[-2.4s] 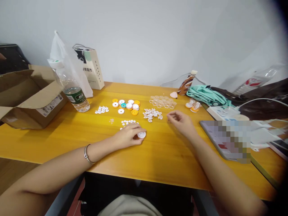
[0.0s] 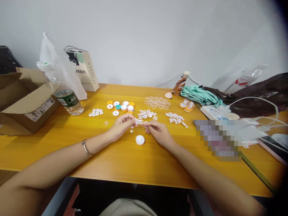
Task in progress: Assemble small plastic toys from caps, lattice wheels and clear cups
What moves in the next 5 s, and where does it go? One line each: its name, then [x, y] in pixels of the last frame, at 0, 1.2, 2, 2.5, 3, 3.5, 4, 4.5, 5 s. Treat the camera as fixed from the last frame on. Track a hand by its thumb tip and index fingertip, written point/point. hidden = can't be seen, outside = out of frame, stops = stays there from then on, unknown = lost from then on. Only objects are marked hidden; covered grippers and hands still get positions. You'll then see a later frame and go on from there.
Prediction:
white lattice piece: [139, 122] [138, 124] [141, 128] [141, 130] [142, 130] [142, 130] [143, 128] [143, 129] [141, 128]
left hand: [136, 120]/[134, 121] [138, 123]/[137, 125] [140, 126]/[141, 125] [138, 133]/[144, 127] [138, 133]/[143, 128] [139, 133]/[144, 128] [142, 131]/[144, 125] [142, 130]/[140, 130] [140, 131]/[142, 127]
right hand: [146, 125]/[143, 126] [144, 131]/[145, 133] [143, 130]/[143, 131] [144, 131]/[142, 130] [144, 132]/[147, 124] [144, 132]/[148, 126] [144, 131]/[148, 125] [143, 132]/[146, 127] [145, 128]/[147, 126]

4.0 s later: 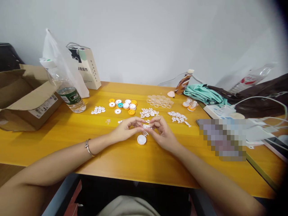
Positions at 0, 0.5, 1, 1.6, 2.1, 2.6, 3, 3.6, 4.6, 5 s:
white lattice piece: [146, 127] [145, 128] [144, 126] [145, 129] [151, 120] [147, 120] [148, 121] [146, 124] [145, 125] [145, 126]
white lattice piece: [145, 133] [145, 133] [145, 133] [145, 133] [145, 133] [144, 133] [140, 126] [140, 123] [142, 125] [142, 126]
left hand: [144, 129]/[146, 123] [145, 129]/[143, 128] [143, 130]/[145, 125] [143, 131]/[145, 130] [143, 130]/[148, 124] [144, 133]/[146, 132] [141, 129]/[141, 125] [141, 126]/[141, 121] [142, 128]/[145, 124] [144, 128]/[144, 123]
right hand: [147, 129]/[150, 124] [146, 130]/[149, 125] [148, 126]/[149, 125] [147, 129]/[148, 129] [155, 120]/[157, 116] [150, 124]/[151, 122] [151, 124]/[153, 123] [150, 126]/[150, 126] [148, 127]/[148, 126] [147, 129]/[148, 127]

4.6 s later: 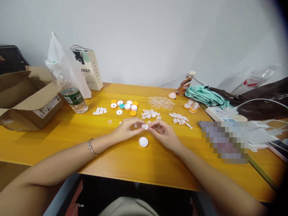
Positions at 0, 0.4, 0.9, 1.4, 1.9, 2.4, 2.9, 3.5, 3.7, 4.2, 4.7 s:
white and orange round cap: [144, 142] [144, 142] [144, 142] [143, 142] [145, 138] [144, 136] [145, 134] [146, 134] [147, 133] [144, 130] [144, 130]
white lattice piece: [147, 127] [146, 127] [147, 126] [142, 125] [145, 134] [144, 133] [145, 133] [145, 132] [147, 131] [144, 128] [144, 127]
white lattice piece: [144, 127] [144, 127] [145, 126] [141, 123] [144, 134] [143, 133] [145, 133] [145, 132] [147, 131] [144, 128] [144, 127]
clear plastic cup: hidden hidden hidden hidden hidden hidden hidden [153, 99] [151, 93] [138, 119] [139, 122]
left hand: [144, 129]/[146, 126] [146, 129]/[145, 125] [147, 129]/[146, 123] [141, 124]/[141, 121] [144, 136]/[148, 135] [145, 134]/[147, 133] [144, 115]/[146, 110] [152, 101]/[152, 97] [152, 96]/[152, 91] [139, 123]/[139, 114] [139, 127]/[140, 117]
right hand: [149, 129]/[149, 127] [148, 130]/[149, 129] [149, 129]/[152, 127] [144, 149]/[144, 137] [144, 142]/[146, 137] [142, 140]/[144, 135] [144, 138]/[144, 133] [145, 138]/[145, 134] [145, 137]/[146, 132] [143, 136]/[143, 128] [143, 135]/[142, 128]

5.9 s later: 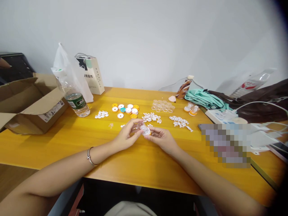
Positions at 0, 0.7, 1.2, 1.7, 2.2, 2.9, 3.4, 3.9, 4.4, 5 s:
white and orange round cap: [147, 132] [146, 134] [146, 134] [144, 135] [146, 136] [144, 136] [144, 136] [145, 135] [145, 135] [145, 138]
left hand: [141, 132]/[143, 122] [143, 133]/[141, 126] [143, 132]/[143, 125] [141, 127]/[146, 123] [144, 130]/[139, 129] [142, 130]/[146, 123] [141, 128]/[145, 124] [142, 128]/[143, 125] [142, 127]/[146, 123] [145, 131]/[149, 130]
right hand: [145, 137]/[142, 128] [144, 139]/[142, 131] [144, 136]/[143, 134] [144, 136]/[143, 135] [143, 139]/[144, 134] [144, 136]/[143, 135] [144, 135]/[143, 135] [145, 135]/[144, 134] [145, 136]/[143, 135] [143, 139]/[142, 138]

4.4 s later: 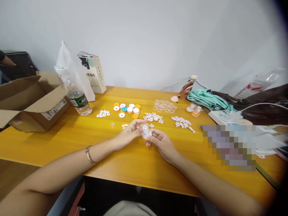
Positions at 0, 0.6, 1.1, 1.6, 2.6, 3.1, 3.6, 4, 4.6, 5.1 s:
white and orange round cap: [147, 136] [146, 138] [146, 136] [146, 135] [147, 142] [155, 126] [194, 111] hidden hidden hidden
clear plastic cup: [145, 128] [145, 132] [145, 128] [144, 129] [146, 133] [156, 122] [192, 108] [189, 108] hidden hidden
left hand: [143, 127]/[148, 123] [147, 131]/[151, 130] [146, 136]/[151, 131] [148, 136]/[149, 130] [146, 140]/[154, 139] [147, 134]/[150, 122] [149, 164]/[158, 158] [148, 166]/[159, 157] [149, 165]/[158, 158] [148, 192]/[159, 163]
right hand: [147, 136]/[145, 135] [144, 139]/[143, 138] [148, 135]/[143, 137] [146, 136]/[143, 136] [153, 138]/[145, 140] [153, 127]/[152, 122] [185, 111]/[189, 109] [184, 110]/[191, 107] [197, 108]/[197, 108] [175, 130]/[185, 120]

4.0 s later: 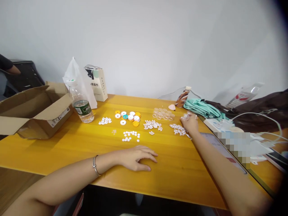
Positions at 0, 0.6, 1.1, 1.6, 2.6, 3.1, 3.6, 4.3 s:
white wheel with center hole: [123, 122] [123, 122] [123, 122] [123, 122] [123, 122] [123, 122] [123, 122] [145, 150]
left hand: [150, 172]/[160, 164] [150, 172]/[159, 164] [151, 199]/[160, 169] [134, 156]/[138, 144] [102, 126]/[101, 125] [142, 154]/[140, 153] [122, 123]/[123, 123] [141, 152]/[143, 153]
right hand: [181, 118]/[188, 115] [193, 117]/[193, 117] [173, 137]/[183, 128] [171, 144]/[177, 132] [168, 157]/[168, 147] [165, 162]/[164, 152] stops

